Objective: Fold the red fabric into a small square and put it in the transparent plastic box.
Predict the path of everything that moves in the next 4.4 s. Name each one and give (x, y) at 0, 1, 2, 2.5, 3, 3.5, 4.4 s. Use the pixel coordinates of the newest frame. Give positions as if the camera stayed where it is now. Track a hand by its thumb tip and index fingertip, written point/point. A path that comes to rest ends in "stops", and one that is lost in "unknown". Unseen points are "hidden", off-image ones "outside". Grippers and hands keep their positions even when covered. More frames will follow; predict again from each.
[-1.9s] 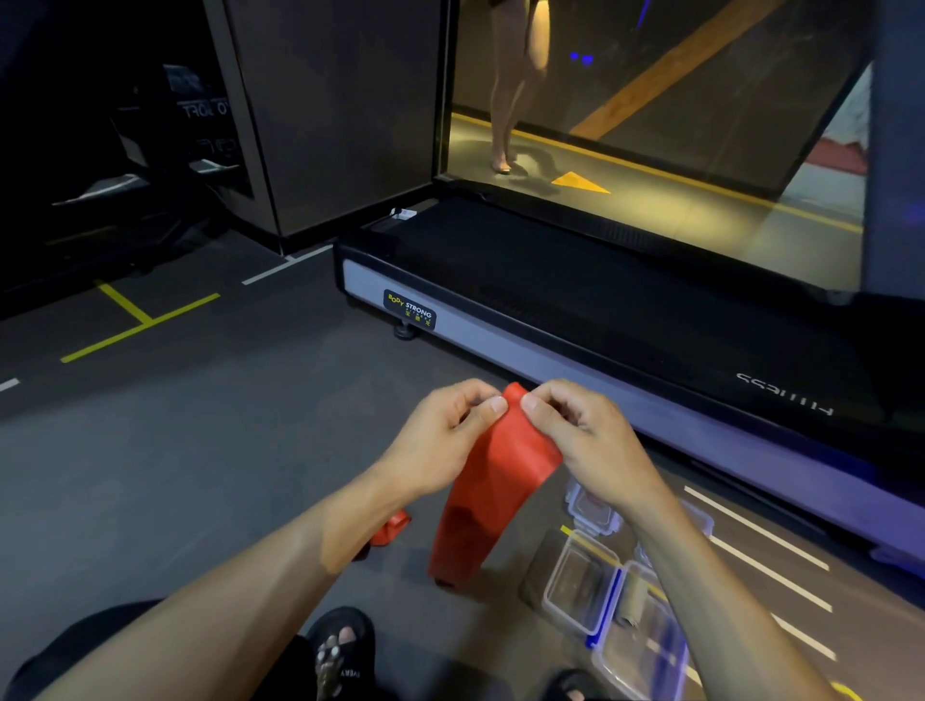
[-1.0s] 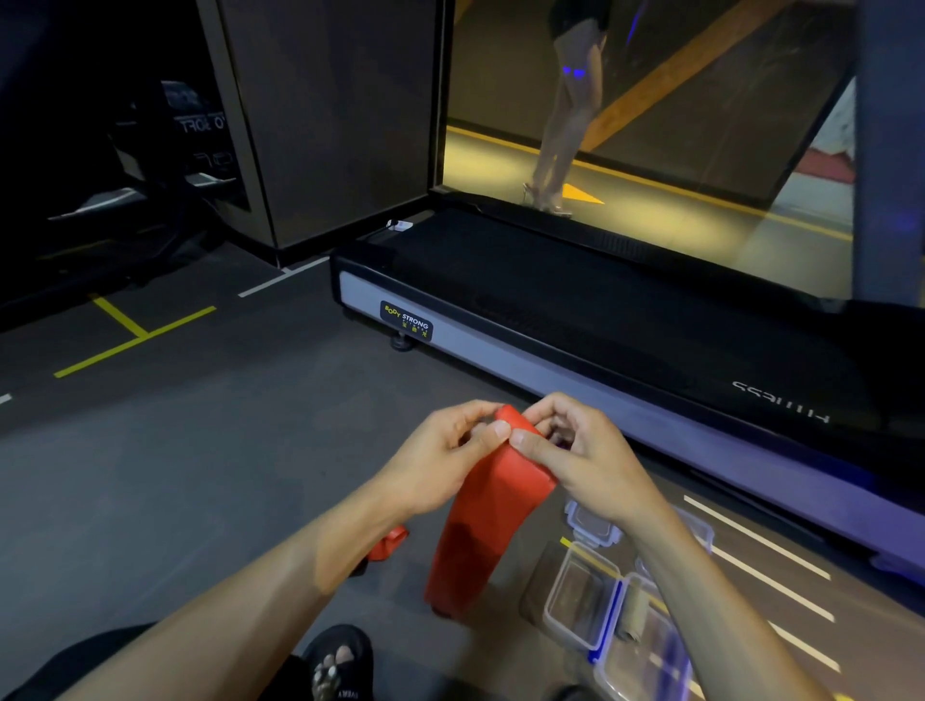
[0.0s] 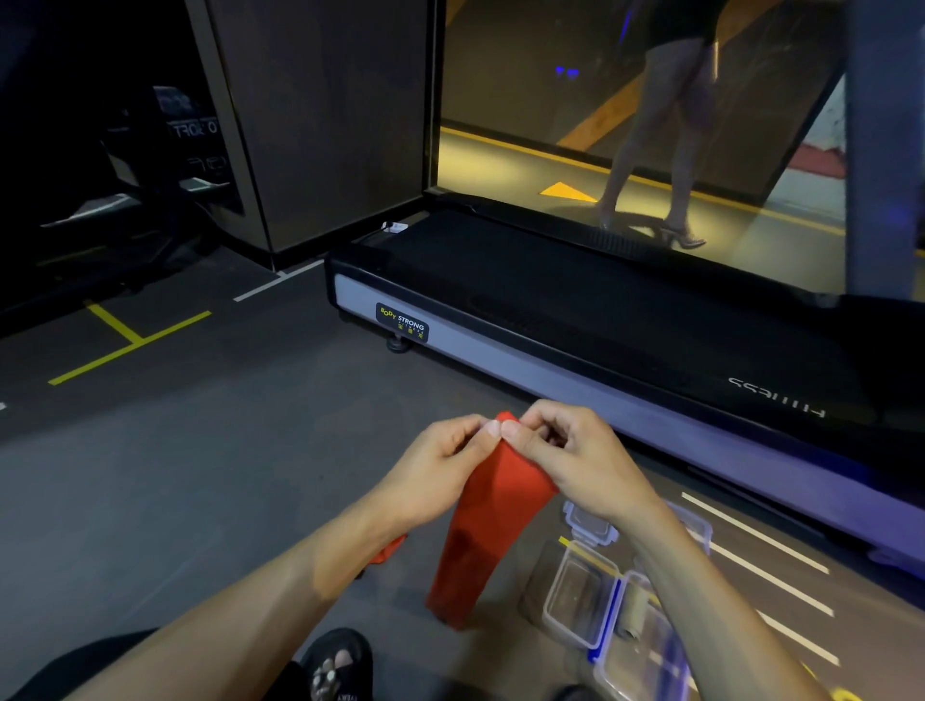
flat red fabric band: (491, 515) (489, 508) (479, 504) (483, 513) (492, 501) (498, 479) (500, 517)
left hand: (501, 424)/(509, 456) (497, 431)/(509, 421) (487, 422)/(503, 397) (492, 422)/(502, 420) (492, 445)/(482, 440) (480, 442)/(479, 427) (490, 467)/(502, 483)
right hand: (500, 423)/(518, 448) (510, 418)/(519, 458) (508, 412)/(519, 450) (501, 436)/(504, 438) (503, 404)/(517, 418) (512, 391)/(521, 415) (507, 415)/(513, 430)

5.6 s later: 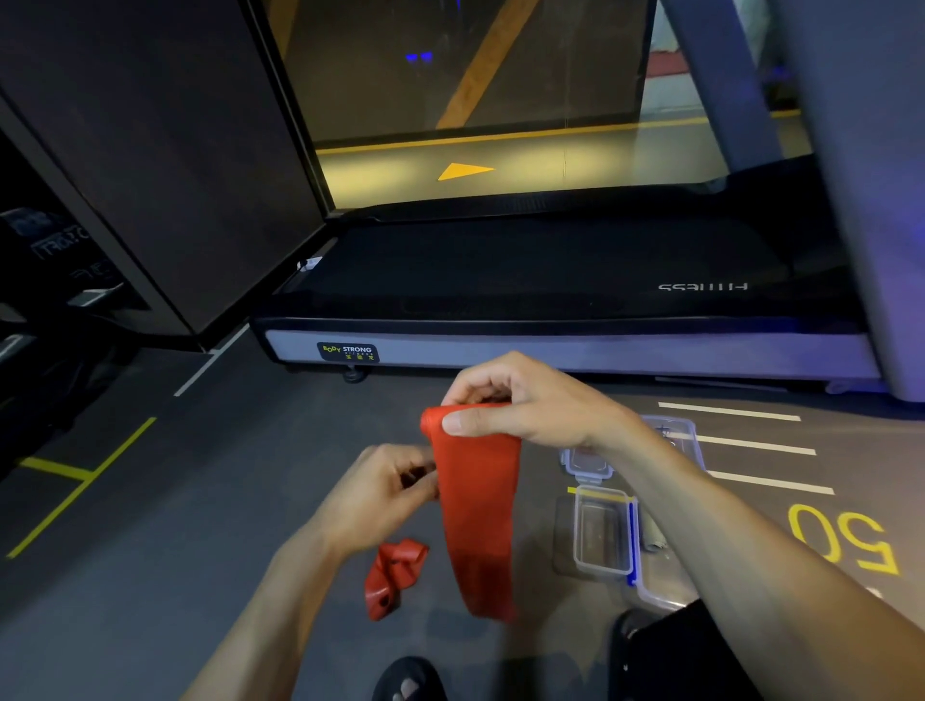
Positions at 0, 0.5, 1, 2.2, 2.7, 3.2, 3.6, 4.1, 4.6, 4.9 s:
flat red fabric band: (477, 503) (462, 505) (467, 510) (478, 492) (489, 483) (469, 492) (460, 517) (455, 505) (453, 520) (453, 518)
left hand: (446, 472)/(456, 484) (442, 477)/(450, 435) (447, 480)/(469, 442) (453, 448)/(473, 454) (458, 441)/(491, 454) (447, 453)/(474, 471) (446, 463)/(474, 473) (444, 463)/(474, 469) (443, 462)/(473, 472) (444, 457)/(467, 467)
right hand: (447, 421)/(450, 422) (424, 421)/(423, 420) (432, 413)/(434, 415) (460, 365)/(466, 380) (459, 368)/(471, 381) (462, 377)/(492, 403) (469, 404)/(469, 434) (455, 417)/(467, 436) (458, 417)/(461, 463) (459, 418)/(465, 446)

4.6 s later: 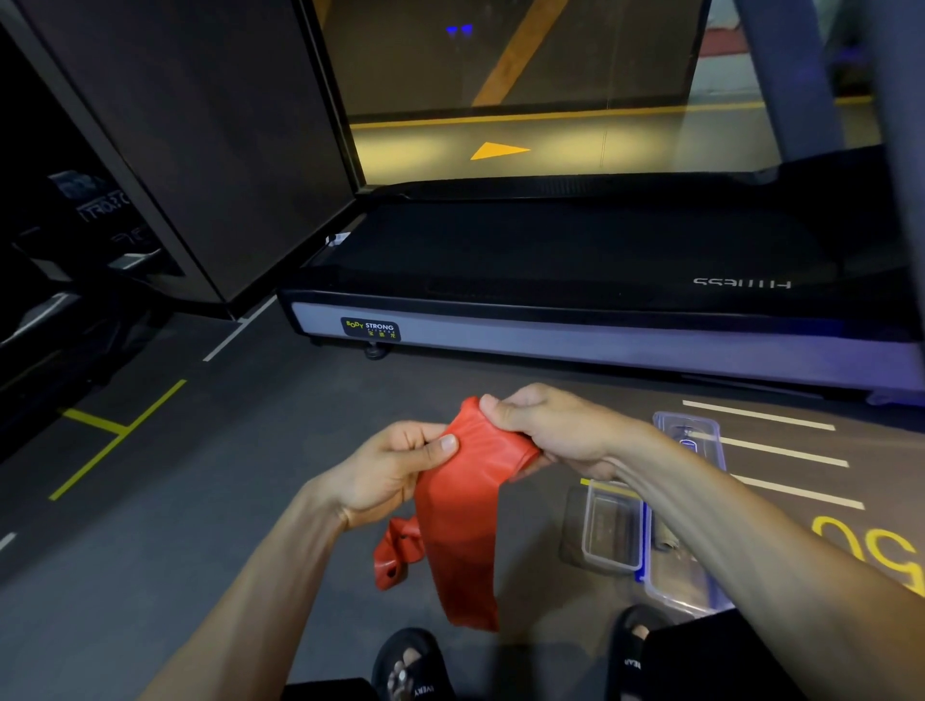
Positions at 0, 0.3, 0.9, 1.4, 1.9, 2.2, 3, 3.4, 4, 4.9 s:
flat red fabric band: (462, 500) (463, 499) (474, 490) (483, 501) (485, 488) (477, 492) (477, 466) (488, 443) (488, 456) (490, 465)
left hand: (456, 443)/(486, 454) (458, 437)/(480, 449) (471, 433)/(488, 396) (474, 432)/(492, 403) (472, 410)/(488, 392) (465, 416)/(479, 413) (464, 412)/(465, 433) (471, 423)/(467, 432) (471, 429)/(465, 391) (475, 431)/(474, 430)
right hand: (474, 398)/(474, 445) (475, 400)/(480, 428) (481, 399)/(471, 432) (471, 426)/(483, 417) (468, 396)/(492, 420) (457, 412)/(483, 430) (481, 365)/(482, 372) (472, 365)/(474, 364) (475, 369)/(478, 367) (491, 351)/(499, 382)

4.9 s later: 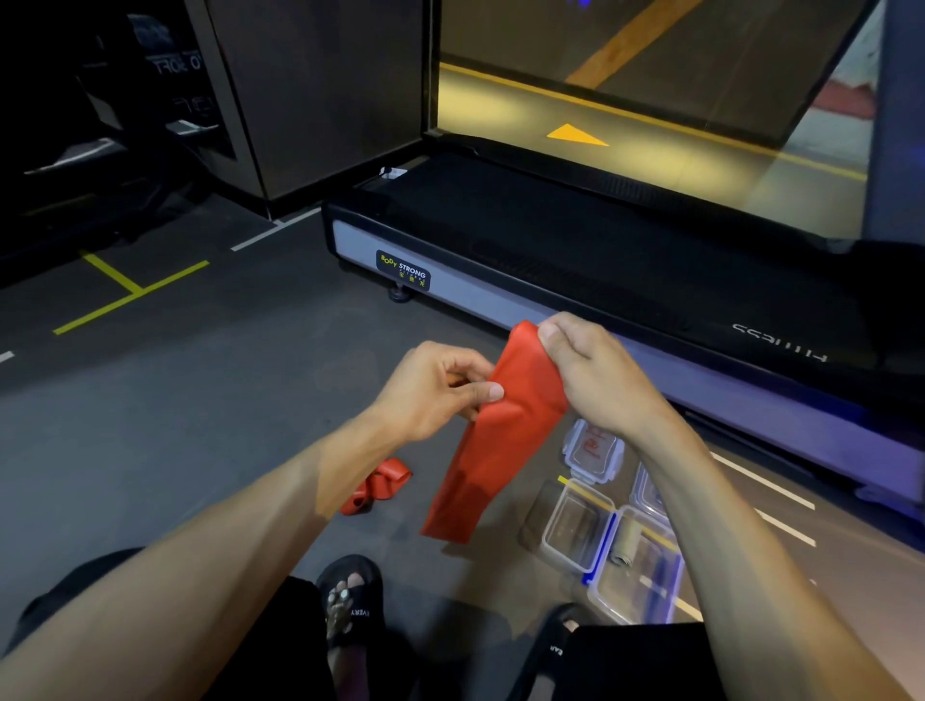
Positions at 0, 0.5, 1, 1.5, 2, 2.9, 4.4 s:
flat red fabric band: (504, 428) (514, 429) (496, 447) (505, 439) (497, 454) (512, 445) (506, 456)
left hand: (499, 393)/(499, 391) (505, 394)/(510, 396) (500, 395)/(506, 397) (508, 393)/(518, 353) (511, 398)/(524, 376) stops
right hand: (543, 320)/(538, 353) (534, 338)/(538, 370) (528, 348)/(524, 402) (521, 353)/(523, 382) (515, 370)/(514, 396) (533, 357)/(549, 411) (526, 352)/(546, 408)

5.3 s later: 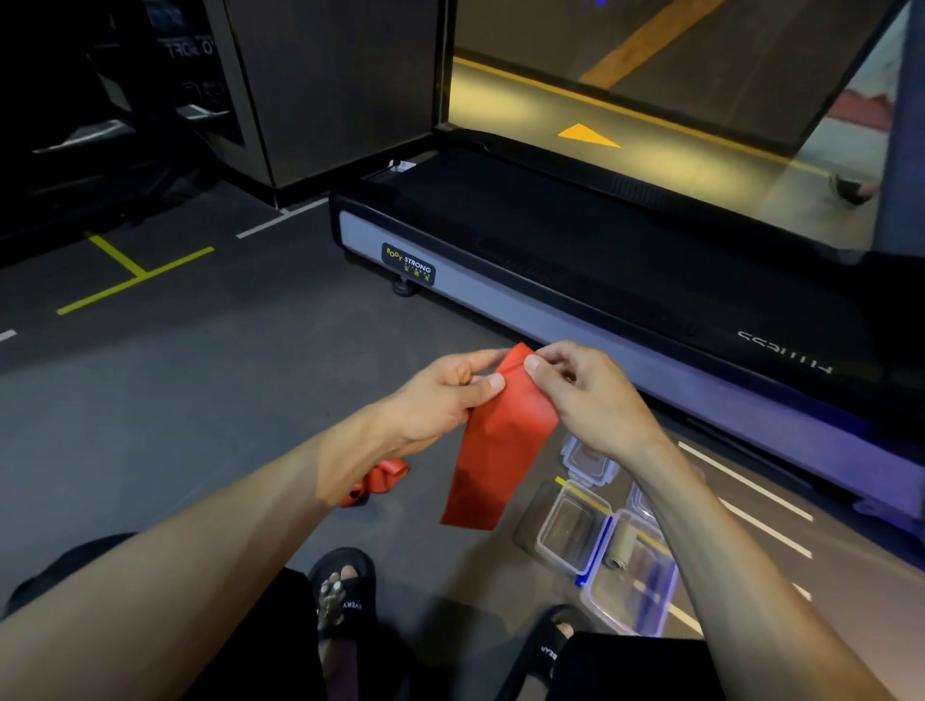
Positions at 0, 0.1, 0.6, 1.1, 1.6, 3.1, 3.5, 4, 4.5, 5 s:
left hand: (507, 381)/(532, 362) (509, 379)/(531, 361) (511, 378)/(529, 368) (512, 383)/(529, 357) (516, 383)/(535, 369) (509, 373)/(508, 379) (505, 380)/(523, 370) (506, 372)/(507, 384) (513, 383)/(527, 376) (516, 379)/(523, 384)
right hand: (527, 356)/(525, 364) (531, 352)/(522, 373) (504, 380)/(518, 389) (525, 352)/(527, 354) (513, 372)/(522, 386) (511, 370)/(522, 361) (528, 352)/(525, 374) (516, 357)/(514, 398) (519, 364)/(531, 376) (516, 360)/(501, 402)

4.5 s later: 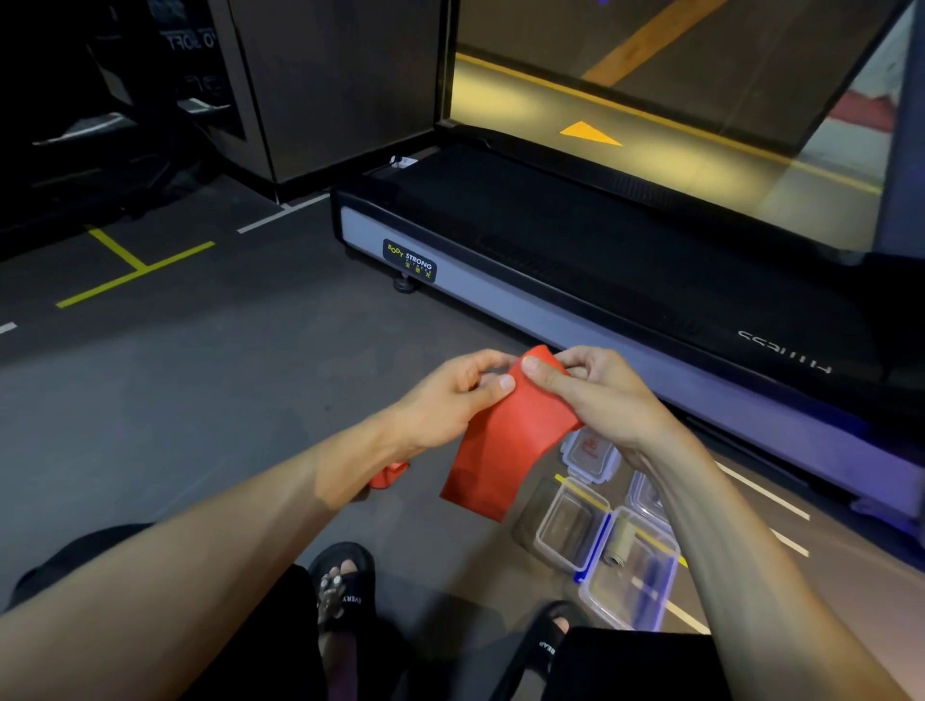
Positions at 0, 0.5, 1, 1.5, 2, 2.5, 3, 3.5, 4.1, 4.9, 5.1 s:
flat red fabric band: (509, 431) (503, 440) (511, 429) (505, 431) (539, 405) (539, 405) (541, 391) (544, 399) (531, 401) (549, 381) (539, 371)
left hand: (516, 379)/(529, 372) (518, 375)/(526, 380) (511, 384)/(525, 379) (515, 374)/(523, 380) (496, 403)/(502, 381) (490, 440)/(485, 420) (475, 383)/(483, 397) (487, 391)/(477, 409) (483, 396)/(484, 393) (490, 373)/(512, 400) (466, 341)/(512, 370)
right hand: (522, 360)/(533, 372) (519, 356)/(504, 398) (515, 366)/(531, 384) (526, 353)/(512, 398) (525, 368)/(526, 376) (539, 350)/(536, 366) (582, 331)/(578, 358) (590, 336)/(586, 366) (563, 348)/(549, 360) (575, 302)/(572, 335) (590, 298)/(573, 328)

